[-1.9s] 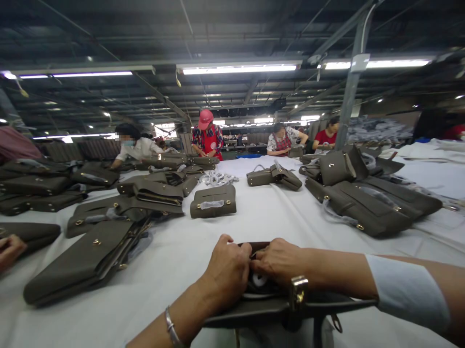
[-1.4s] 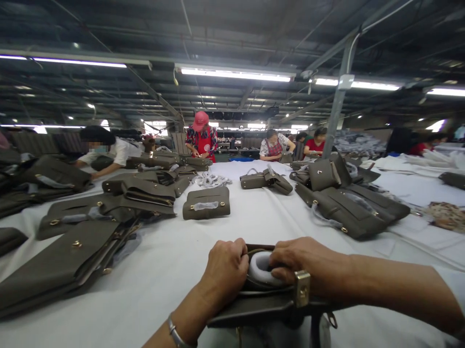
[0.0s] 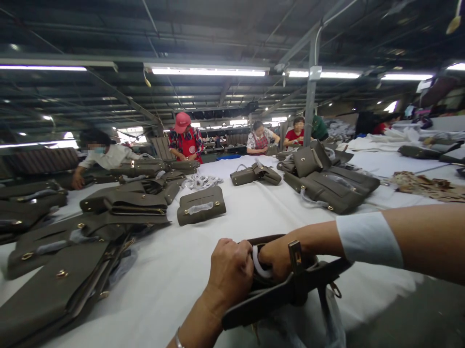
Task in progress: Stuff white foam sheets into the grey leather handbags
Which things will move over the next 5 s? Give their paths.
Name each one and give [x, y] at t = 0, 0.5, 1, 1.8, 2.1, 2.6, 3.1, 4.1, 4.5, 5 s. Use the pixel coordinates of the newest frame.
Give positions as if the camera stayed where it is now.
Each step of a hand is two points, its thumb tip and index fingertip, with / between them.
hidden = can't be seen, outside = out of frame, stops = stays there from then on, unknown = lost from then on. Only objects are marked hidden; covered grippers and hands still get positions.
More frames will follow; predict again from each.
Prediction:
grey leather handbag: [280, 282] [278, 283] [279, 288] [276, 286] [279, 283] [294, 276] [285, 261] [264, 291] stops
white foam sheet: [255, 255] [253, 254] [254, 256] [256, 259] [273, 262] [280, 251] [278, 247] hidden hidden hidden
left hand: [245, 253]/[249, 256] [242, 252]/[244, 259] [242, 253]/[242, 262] [245, 261]/[249, 261] [257, 254]/[245, 263] [270, 245]/[264, 249] [270, 238]/[265, 241] [232, 286]/[239, 276] [240, 280]/[238, 283] [237, 274]/[238, 277]

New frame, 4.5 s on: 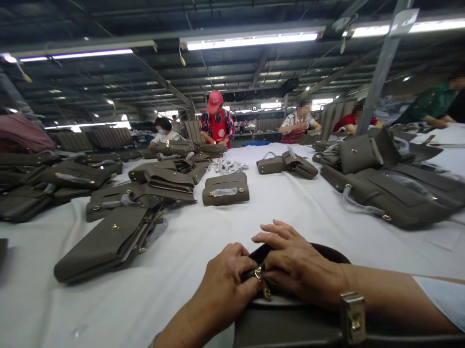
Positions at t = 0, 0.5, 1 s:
left hand: [262, 279]/[260, 281] [259, 272]/[260, 274] [255, 269]/[255, 273]
right hand: [267, 274]/[270, 272] [259, 273]/[253, 268] [257, 278]/[246, 275]

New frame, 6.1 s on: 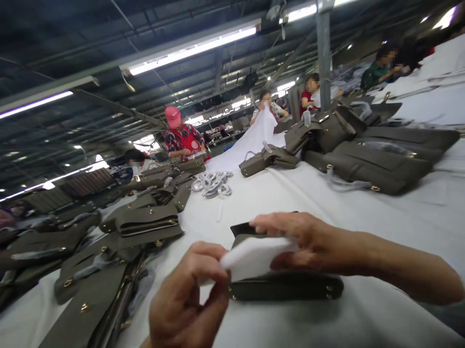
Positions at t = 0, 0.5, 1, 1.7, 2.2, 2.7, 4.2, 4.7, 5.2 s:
grey leather handbag: [283, 271] [283, 271] [283, 271] [278, 264] [283, 285] outside outside outside outside
white foam sheet: [258, 256] outside [342, 346] [290, 216] [329, 302] outside [324, 325] outside outside
left hand: [222, 277]/[221, 280] outside/[320, 325] outside/[339, 338] [271, 240]/[260, 241] [263, 264]/[259, 268] outside/[276, 330] outside outside outside
right hand: [281, 265]/[258, 231] outside outside/[335, 333] [300, 223]/[285, 223] [338, 279]/[328, 273] outside outside/[294, 328] unknown

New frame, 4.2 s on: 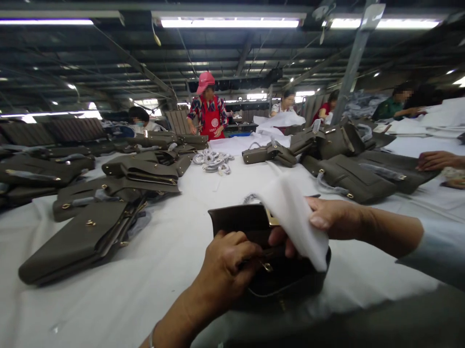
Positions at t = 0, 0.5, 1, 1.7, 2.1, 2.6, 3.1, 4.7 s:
grey leather handbag: [269, 253] [264, 255] [278, 246] [277, 257] [275, 252] [271, 250] [270, 255] [272, 262]
white foam sheet: [298, 220] [292, 248] [247, 237] [315, 225] [275, 220] [274, 221] [269, 237] hidden
left hand: [257, 260]/[260, 259] [256, 252]/[257, 257] [241, 262]/[241, 257] [257, 259]/[262, 252] [272, 274]/[259, 277] [257, 269]/[260, 256] [254, 268]/[255, 264] [240, 252]/[244, 248]
right hand: [317, 225]/[277, 229] [330, 284]/[280, 251] [276, 284]/[242, 251] [340, 248]/[311, 228] [296, 234]/[286, 219] [295, 233]/[281, 217] [293, 239]/[274, 231] [267, 265]/[260, 242]

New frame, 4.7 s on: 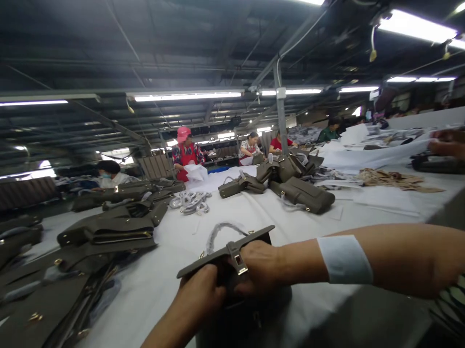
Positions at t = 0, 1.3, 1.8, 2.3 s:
left hand: [216, 290]/[220, 286] [201, 290]/[210, 286] [201, 292]/[205, 291] [203, 296]/[204, 296]
right hand: [238, 294]/[231, 273] [241, 280]/[242, 285] unknown

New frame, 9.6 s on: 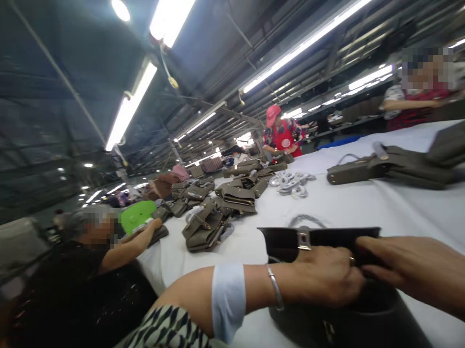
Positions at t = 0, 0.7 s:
left hand: [360, 274]/[344, 274] [309, 250]/[301, 257]

